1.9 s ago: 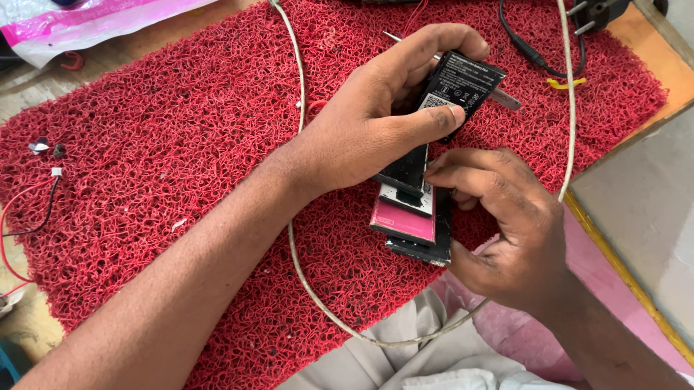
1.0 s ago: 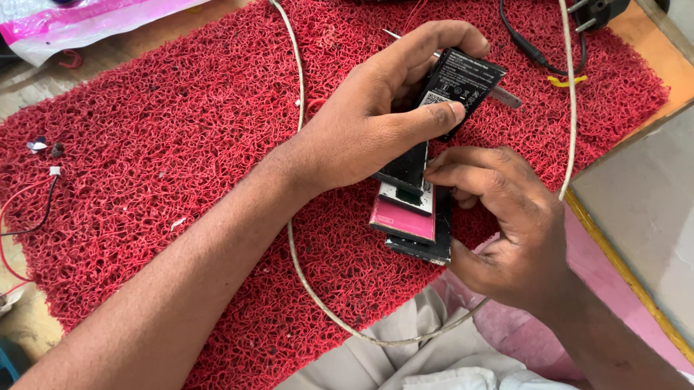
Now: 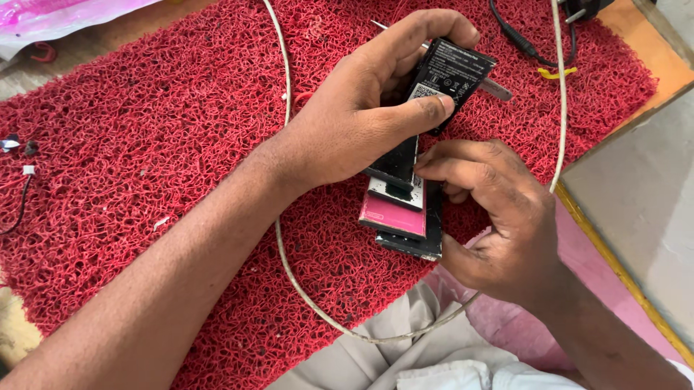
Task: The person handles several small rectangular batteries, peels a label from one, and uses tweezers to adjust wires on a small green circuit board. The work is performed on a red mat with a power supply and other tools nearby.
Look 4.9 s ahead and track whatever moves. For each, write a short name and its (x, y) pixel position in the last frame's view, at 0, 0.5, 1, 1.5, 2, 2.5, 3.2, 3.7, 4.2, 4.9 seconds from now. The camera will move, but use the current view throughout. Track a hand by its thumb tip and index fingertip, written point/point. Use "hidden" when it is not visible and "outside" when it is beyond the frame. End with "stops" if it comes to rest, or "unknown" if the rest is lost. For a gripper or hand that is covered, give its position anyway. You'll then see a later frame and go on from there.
left hand: (444, 106)/(467, 34) (444, 107)/(468, 37) (446, 106)/(467, 43) (446, 106)/(468, 37) (444, 105)/(463, 38) (442, 106)/(460, 33) (442, 104)/(458, 28) (438, 106)/(446, 59) stops
right hand: (421, 220)/(428, 171) (423, 221)/(429, 171) (419, 221)/(427, 169) (420, 220)/(427, 169) (418, 220)/(428, 170) (419, 218)/(427, 169) (416, 216)/(426, 170) (410, 215)/(424, 166) (411, 219)/(426, 170) (406, 212)/(422, 165)

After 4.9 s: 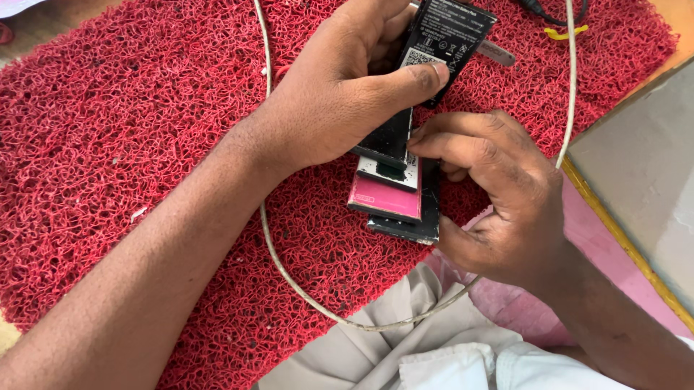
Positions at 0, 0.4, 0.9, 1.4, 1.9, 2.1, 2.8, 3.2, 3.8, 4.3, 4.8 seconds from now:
left hand: (441, 71)/(445, 21) (443, 68)/(449, 15) (442, 71)/(447, 16) (442, 69)/(448, 23) (444, 68)/(449, 18) (441, 71)/(449, 21) (443, 71)/(452, 22) (440, 70)/(449, 26) (432, 73)/(438, 52) (445, 73)/(457, 2) (443, 68)/outside

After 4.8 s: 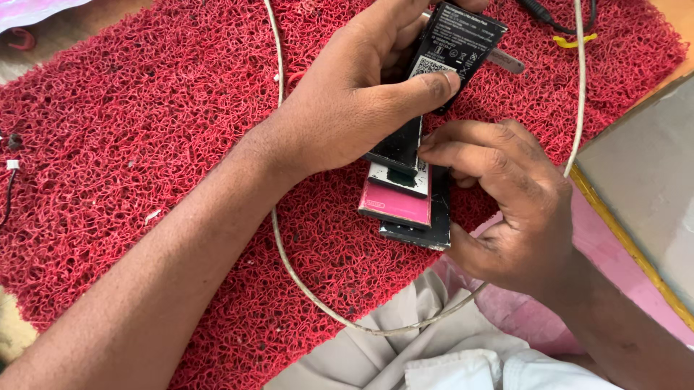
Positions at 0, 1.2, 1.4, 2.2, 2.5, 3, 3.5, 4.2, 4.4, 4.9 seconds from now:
left hand: (449, 81)/outside (450, 80)/outside (451, 80)/outside (452, 80)/(463, 15) (451, 82)/(457, 28) (449, 79)/(452, 33) (449, 80)/(453, 36) (449, 80)/(458, 41) (452, 78)/(465, 35) (448, 81)/(456, 43)

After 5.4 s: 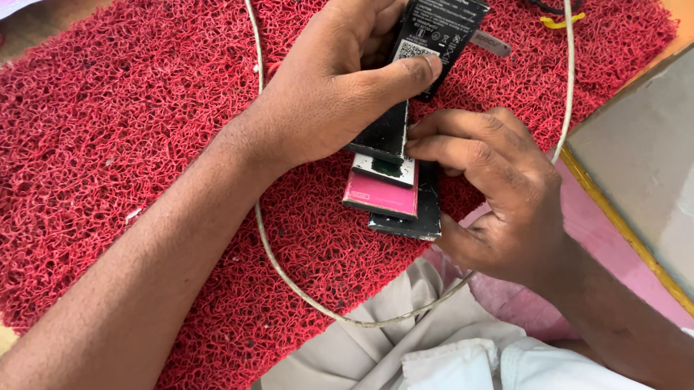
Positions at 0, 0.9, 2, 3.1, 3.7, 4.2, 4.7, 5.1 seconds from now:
left hand: (430, 64)/(438, 26) (431, 63)/(436, 27) (433, 61)/(433, 30) (431, 61)/(436, 35) (434, 57)/(431, 41) (433, 58)/(431, 42) (421, 65)/(418, 52) (422, 65)/(417, 52)

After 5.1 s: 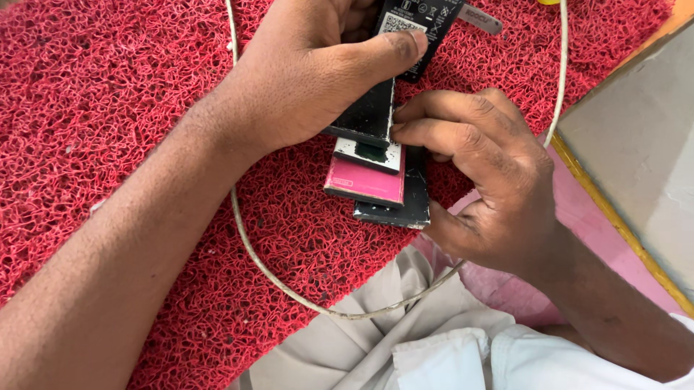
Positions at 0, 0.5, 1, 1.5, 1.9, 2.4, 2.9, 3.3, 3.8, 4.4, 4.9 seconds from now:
black battery with QR code label: (419, 21) (415, 22) (416, 37) (428, 44) (435, 53) (440, 59) (447, 53) (447, 57) (477, 50) (487, 115) (471, 89)
pink battery: (365, 179) (363, 179) (368, 182) (367, 181) (368, 181) (368, 181) (369, 181) (370, 182) (409, 209) (475, 270) (493, 234)
black battery with chipped edges: (401, 209) (401, 209) (404, 211) (404, 210) (405, 209) (405, 209) (405, 209) (407, 210) (451, 218) (495, 304) (516, 247)
white battery with green sticker: (369, 152) (371, 154) (371, 155) (370, 153) (372, 151) (369, 151) (365, 148) (367, 150) (365, 186) (456, 253) (470, 223)
plain black battery with white edges: (367, 110) (366, 111) (362, 109) (361, 109) (363, 110) (361, 113) (356, 110) (357, 113) (349, 172) (426, 236) (426, 197)
left hand: (413, 44)/(408, 31) (415, 41)/(408, 27) outside/(423, 22) (405, 14)/(406, 39) (414, 18)/(435, 27) (425, 37)/(449, 30) (429, 25)/(452, 13) (422, 33)/outside (482, 93)/(504, 9) (496, 108)/(496, 82) (466, 44)/(460, 43)
right hand: (383, 188)/(401, 131) (383, 184)/(403, 133) (380, 189)/(405, 134) (378, 193)/(411, 111) (384, 187)/(407, 102) (378, 191)/(399, 114) (382, 194)/(422, 70) (380, 197)/(422, 72) (468, 192)/(488, 79) (545, 211)/(586, 151) (454, 252)/(466, 178)

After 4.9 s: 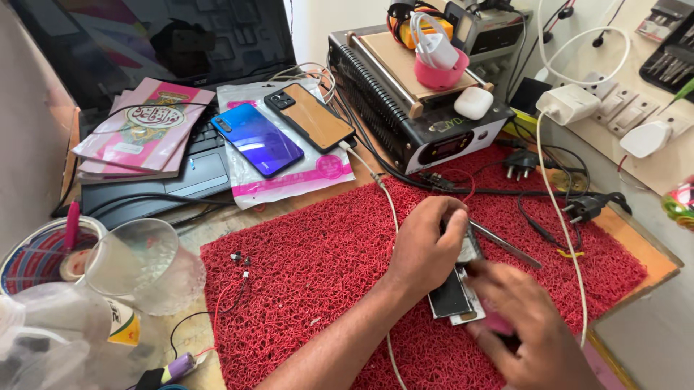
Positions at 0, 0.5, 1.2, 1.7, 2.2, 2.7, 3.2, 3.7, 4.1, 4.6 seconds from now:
black battery with QR code label: (467, 235) (454, 223) (452, 195) (441, 187) (454, 187) (441, 185) (440, 185) (432, 185) stops
pink battery: (494, 319) (507, 251) (486, 207) (467, 188) (495, 195) (466, 186) (467, 182) (460, 176) (460, 176) (456, 166)
black battery with chipped edges: (507, 325) (511, 283) (506, 239) (498, 214) (494, 227) (493, 225) (494, 219) (510, 202) (500, 218) (490, 213)
white battery with green sticker: (470, 305) (442, 229) stops
plain black battery with white edges: (448, 292) (410, 238) stops
left hand: (461, 214)/(459, 209) (450, 241)/(469, 192) (431, 187)/(437, 179) (429, 183)/(433, 165) (438, 188)/(441, 175) (433, 175)/(434, 165) (423, 171)/(422, 166) (414, 163)/(411, 162) (412, 162)/(410, 159) (428, 170)/(426, 132)
right hand: (470, 329)/(471, 282) (486, 267)/(493, 219) (482, 231)/(488, 185) (463, 215)/(469, 187) (496, 213)/(505, 191) (464, 216)/(464, 187) (474, 211)/(468, 184) (497, 224)/(507, 191) (486, 234)/(504, 209) (478, 223)/(481, 171)

